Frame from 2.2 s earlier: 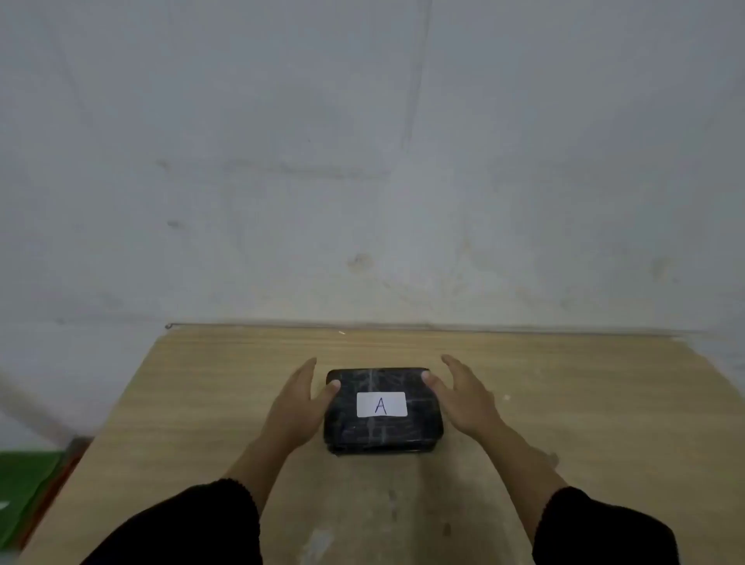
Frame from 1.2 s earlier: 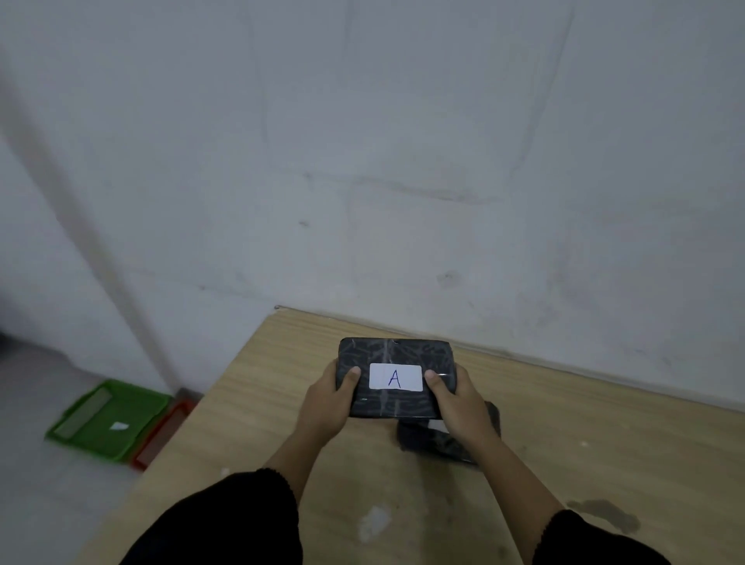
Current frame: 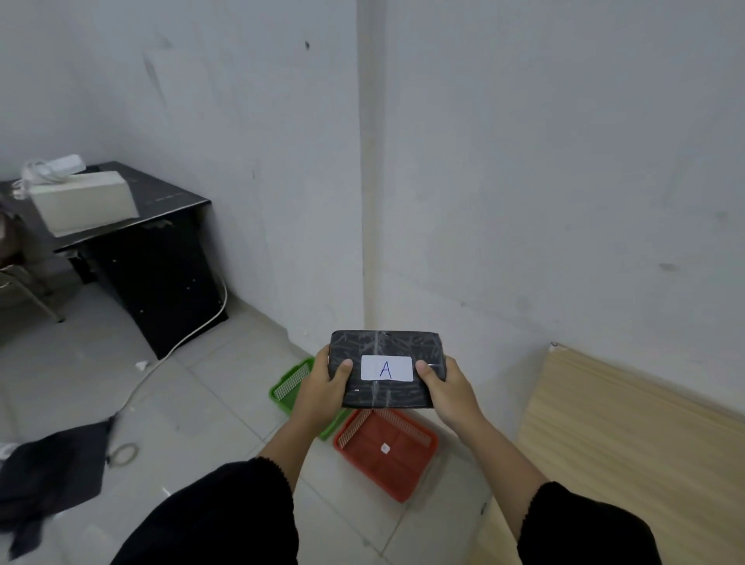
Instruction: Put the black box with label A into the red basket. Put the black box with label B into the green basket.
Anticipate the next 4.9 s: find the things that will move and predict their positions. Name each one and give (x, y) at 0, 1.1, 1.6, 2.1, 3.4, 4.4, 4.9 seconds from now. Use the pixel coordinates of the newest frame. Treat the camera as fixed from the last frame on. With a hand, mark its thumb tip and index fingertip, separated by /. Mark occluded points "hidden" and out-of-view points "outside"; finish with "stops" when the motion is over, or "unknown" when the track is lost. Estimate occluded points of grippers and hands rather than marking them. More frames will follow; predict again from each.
black box with label A: (387, 369) (365, 303) (382, 360) (380, 416) (373, 414) hidden hidden
left hand: (347, 358)/(343, 343) (349, 291)/(355, 286) (368, 350)/(372, 344) (367, 400)/(368, 392) (368, 404)/(370, 395) (439, 293)/(448, 286) (633, 473)/(629, 436)
right hand: (417, 360)/(423, 358) (383, 305)/(393, 313) (396, 364)/(402, 370) (392, 421)/(395, 425) (387, 418)/(392, 420) (474, 309)/(507, 315) (732, 526)/outside

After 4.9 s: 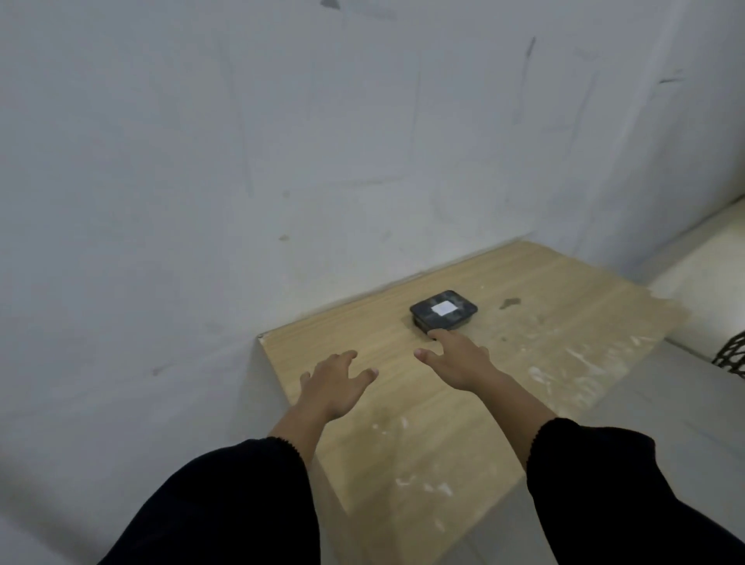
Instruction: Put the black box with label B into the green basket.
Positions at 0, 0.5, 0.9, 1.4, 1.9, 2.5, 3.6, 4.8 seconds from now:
black box with label B: (443, 311) (443, 311) (443, 311) (443, 311) (442, 310) (418, 278) outside outside
left hand: (376, 366)/(356, 350) (442, 310)/(419, 299) (437, 292)/(414, 285) (430, 303)/(405, 303) (428, 313)/(416, 316) (406, 282)/(391, 281) outside outside
right hand: (414, 347)/(429, 331) (476, 293)/(480, 286) (473, 275)/(475, 268) (463, 283)/(461, 281) (452, 295)/(451, 304) (424, 268)/(420, 265) (126, 529)/(137, 494) outside

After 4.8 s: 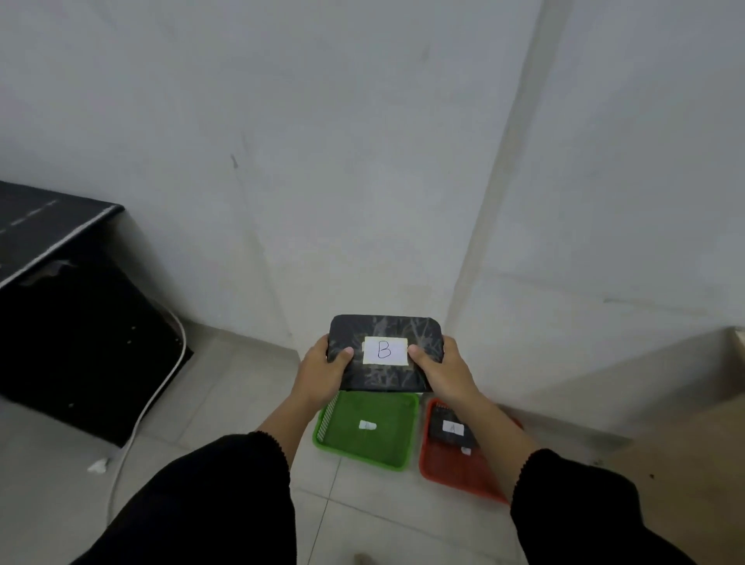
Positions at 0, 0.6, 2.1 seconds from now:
black box with label B: (385, 352) (372, 339) (361, 403)
left hand: (348, 345)/(346, 334) (340, 328)/(340, 322) (331, 394)/(334, 384)
right hand: (409, 344)/(426, 337) (388, 335)/(399, 338) (368, 404)/(376, 407)

